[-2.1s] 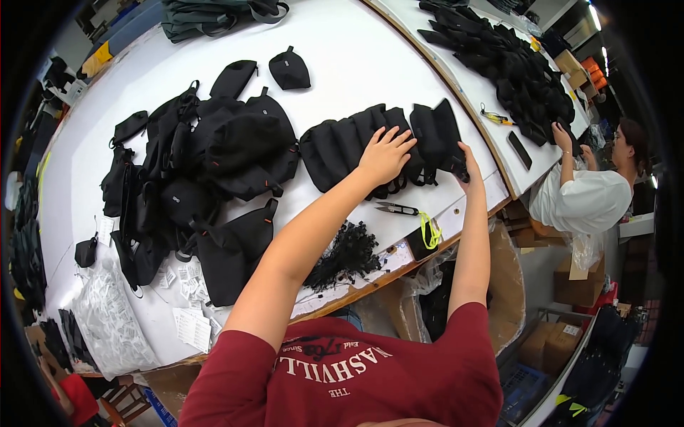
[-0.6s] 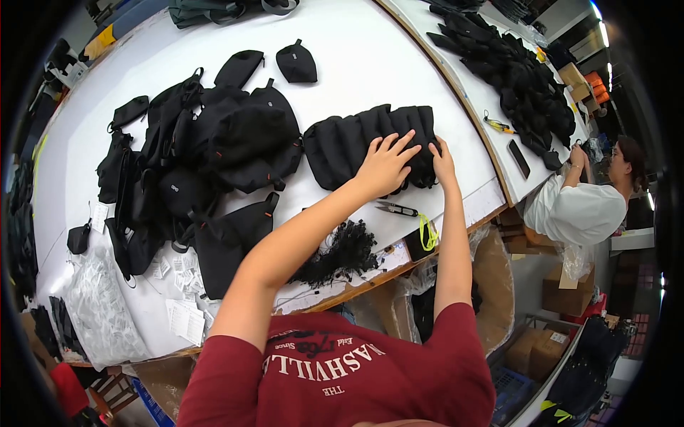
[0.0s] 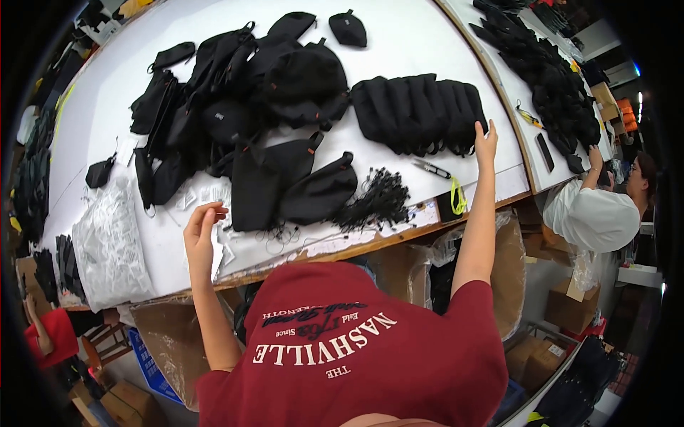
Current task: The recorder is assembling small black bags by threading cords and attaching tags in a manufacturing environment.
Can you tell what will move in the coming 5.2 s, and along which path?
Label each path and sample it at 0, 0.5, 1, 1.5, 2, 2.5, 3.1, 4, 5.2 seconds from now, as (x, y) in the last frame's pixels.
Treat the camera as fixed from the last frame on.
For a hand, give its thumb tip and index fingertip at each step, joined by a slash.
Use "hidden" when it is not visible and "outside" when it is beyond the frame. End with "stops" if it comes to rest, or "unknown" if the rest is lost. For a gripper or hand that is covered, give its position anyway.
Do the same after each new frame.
black zip pouch: (470, 115) (449, 131) stops
black zip pouch: (253, 189) (253, 189) (253, 189) (253, 189) (253, 189) (253, 189) (253, 189) (253, 189) (260, 251)
black and white hang tags: (217, 252) (217, 252) (193, 266) (198, 275) (256, 283) (257, 281) (260, 276) (269, 304) (287, 259)
thin black tag cord: hidden (334, 209) (291, 252) (284, 254) (274, 254) (274, 257) (276, 255) (282, 286) (294, 260)
left hand: (213, 209)/(223, 205) (193, 248)/(169, 244) (199, 256)/(183, 266) (210, 269)/(204, 255) (269, 284)/(256, 257) (264, 279)/(259, 262) (265, 283)/(265, 269) (275, 288)/(275, 280) (253, 269)/(246, 263)
right hand: (477, 121)/(491, 119) (338, 207)/(339, 201) (297, 257)/(297, 250) (282, 256)/(285, 254) (278, 257)/(281, 253) (279, 261)/(280, 256) (281, 269)/(283, 265) (283, 288)/(287, 285) (294, 263)/(295, 261)

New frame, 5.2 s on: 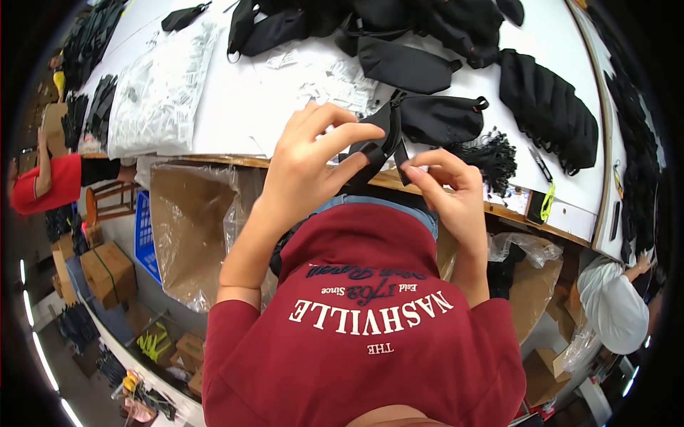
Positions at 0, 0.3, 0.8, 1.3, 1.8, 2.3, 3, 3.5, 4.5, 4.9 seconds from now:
black zip pouch: (374, 139) (354, 147) (334, 157) (359, 148) (354, 146) (355, 148) (353, 189) (372, 181) (362, 198) (359, 203)
black and white hang tags: (402, 162) (380, 150) (366, 157) (374, 187) (378, 191) (381, 194) (388, 188) (405, 175) hidden hidden
thin black tag cord: (410, 167) (392, 164) (351, 161) (392, 173) (389, 173) (387, 176) (402, 175) (441, 218) hidden hidden
left hand: (362, 152)/(363, 138) (336, 175)/(332, 163) (305, 153)/(304, 147) (373, 182)/(370, 178) (381, 184)/(377, 181) (374, 187)/(368, 182) (369, 161)/(379, 155) (367, 167)/(379, 150) (345, 209)/(357, 197) (332, 213)/(328, 196)
right hand: (410, 170)/(409, 169) (363, 172)/(361, 162) (394, 161)/(393, 151) (416, 159)/(408, 147) (407, 163)/(398, 150) (401, 168)/(394, 151) (405, 162)/(400, 152) (464, 203)/(450, 188) (383, 206)/(389, 198) (405, 208)/(390, 183)

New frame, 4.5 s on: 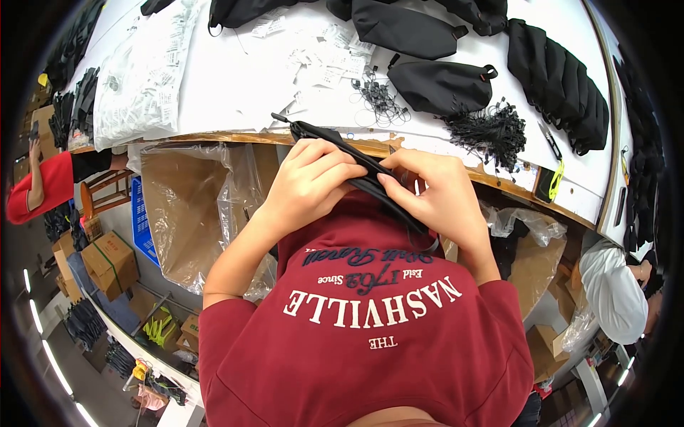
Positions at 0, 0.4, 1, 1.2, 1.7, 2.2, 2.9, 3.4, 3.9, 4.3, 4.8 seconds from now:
black zip pouch: (361, 171) (358, 175) (331, 166) (331, 165) (361, 171) (365, 165) (370, 166) (371, 147) (364, 155) (364, 172) (368, 172)
black and white hang tags: hidden hidden (478, 146) (486, 127) (463, 78) (492, 86) hidden hidden hidden hidden hidden
small white desiccant packet: hidden hidden hidden hidden hidden hidden hidden (331, 45) (364, 160) hidden hidden
left hand: (342, 182)/(356, 169) (328, 187)/(324, 169) (313, 166)/(307, 166) (309, 163)/(303, 163) (337, 178)/(327, 167) (340, 181)/(326, 169) (354, 180)/(350, 164) (337, 53)/(330, 36) (337, 160)/(335, 143) (334, 188)/(329, 175) (337, 182)/(335, 177)
right hand: (386, 179)/(391, 170) (410, 181)/(392, 152) (474, 146)/(470, 134) (487, 138)/(491, 128) (477, 71)/(455, 77) (503, 77)/(490, 76) (387, 175)/(394, 163) (407, 175)/(415, 166) (408, 179)/(405, 174) (404, 187)/(398, 184) (404, 185)/(398, 181)

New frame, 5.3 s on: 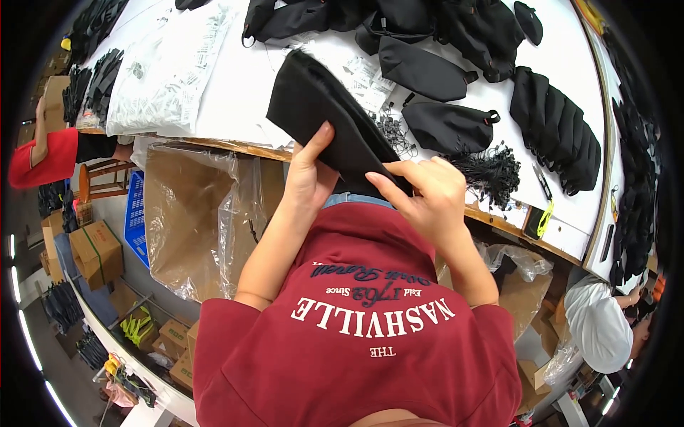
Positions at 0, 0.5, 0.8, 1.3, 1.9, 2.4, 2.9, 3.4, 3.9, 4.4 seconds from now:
black zip pouch: (333, 120) (362, 144) (371, 194) (358, 208) (314, 172) (316, 162) (355, 156) (365, 166) (458, 194) (621, 178)
left hand: (323, 128)/(330, 111) (359, 140)/(359, 118) (372, 179)/(383, 154) (387, 130)/(399, 123) (333, 60)/(347, 60) (317, 60)/(329, 57) (333, 142)/(321, 100) (341, 144)/(342, 128) (363, 169)/(373, 151) (295, 104)/(303, 104)
right hand: (383, 176)/(388, 171) (426, 153)/(422, 155) (417, 139)/(423, 115) (412, 146)/(417, 137) (365, 209)/(366, 201) (374, 205)/(374, 191) (435, 148)/(410, 143) (416, 181)/(429, 144) (449, 206)/(441, 182) (605, 195)/(615, 191)

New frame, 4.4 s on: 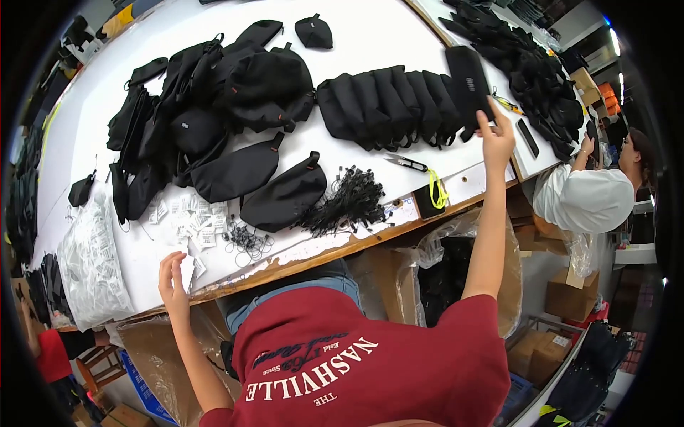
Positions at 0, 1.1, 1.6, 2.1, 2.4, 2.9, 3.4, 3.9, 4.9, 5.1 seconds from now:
black zip pouch: (468, 88) (451, 104) (408, 127) stops
black zip pouch: (235, 171) (235, 171) (235, 171) (235, 171) (235, 171) (235, 171) (235, 171) (235, 171) (188, 197) (197, 223)
black and white hang tags: (188, 272) (188, 272) (169, 271) (159, 288) (145, 309) (190, 286) (204, 293) (221, 307) hidden hidden
thin black tag cord: hidden hidden hidden (308, 184) (300, 168) (236, 242) (221, 265) (234, 278) (241, 237) (224, 246)
left hand: (175, 261)/(182, 256) (174, 266)/(151, 255) (169, 262)/(153, 252) (157, 268)/(149, 273) (151, 277)/(146, 274) (215, 271)/(206, 258) (223, 277)/(210, 272) (228, 279)/(231, 274) (182, 213)/(182, 201) (205, 248)/(208, 234)
right hand: (477, 115)/(485, 100) (454, 98)/(463, 83) (317, 206)/(322, 199) (304, 182)/(309, 179) (302, 161)/(305, 158) (233, 244)/(237, 239) (225, 265)/(224, 259) (238, 281)/(238, 274) (243, 241)/(243, 240) (228, 248)/(230, 246)

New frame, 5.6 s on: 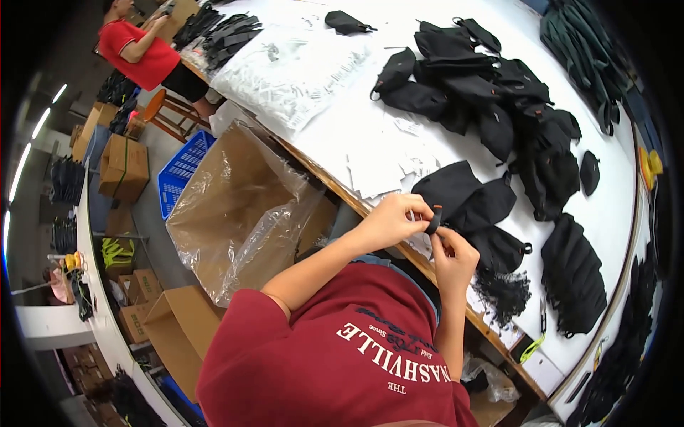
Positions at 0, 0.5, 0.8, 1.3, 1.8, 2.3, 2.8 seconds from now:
black and white hang tags: hidden hidden hidden (450, 241) (448, 232) (446, 236) (451, 258)
thin black tag cord: (444, 226) (442, 232) (451, 235) (450, 240) (449, 239) (444, 246) (440, 252)
left hand: (425, 225)/(427, 219) (433, 215)/(432, 215) (440, 238)/(437, 235) (443, 245)/(439, 244) (440, 241)/(436, 241) (438, 245)/(432, 245) (438, 256)/(434, 252)
right hand: (436, 235)/(438, 230) (460, 234)/(460, 231) (461, 236)/(461, 231) (455, 242)/(460, 238) (457, 241)/(459, 234) (452, 246)/(454, 238) (477, 230)/(468, 230)

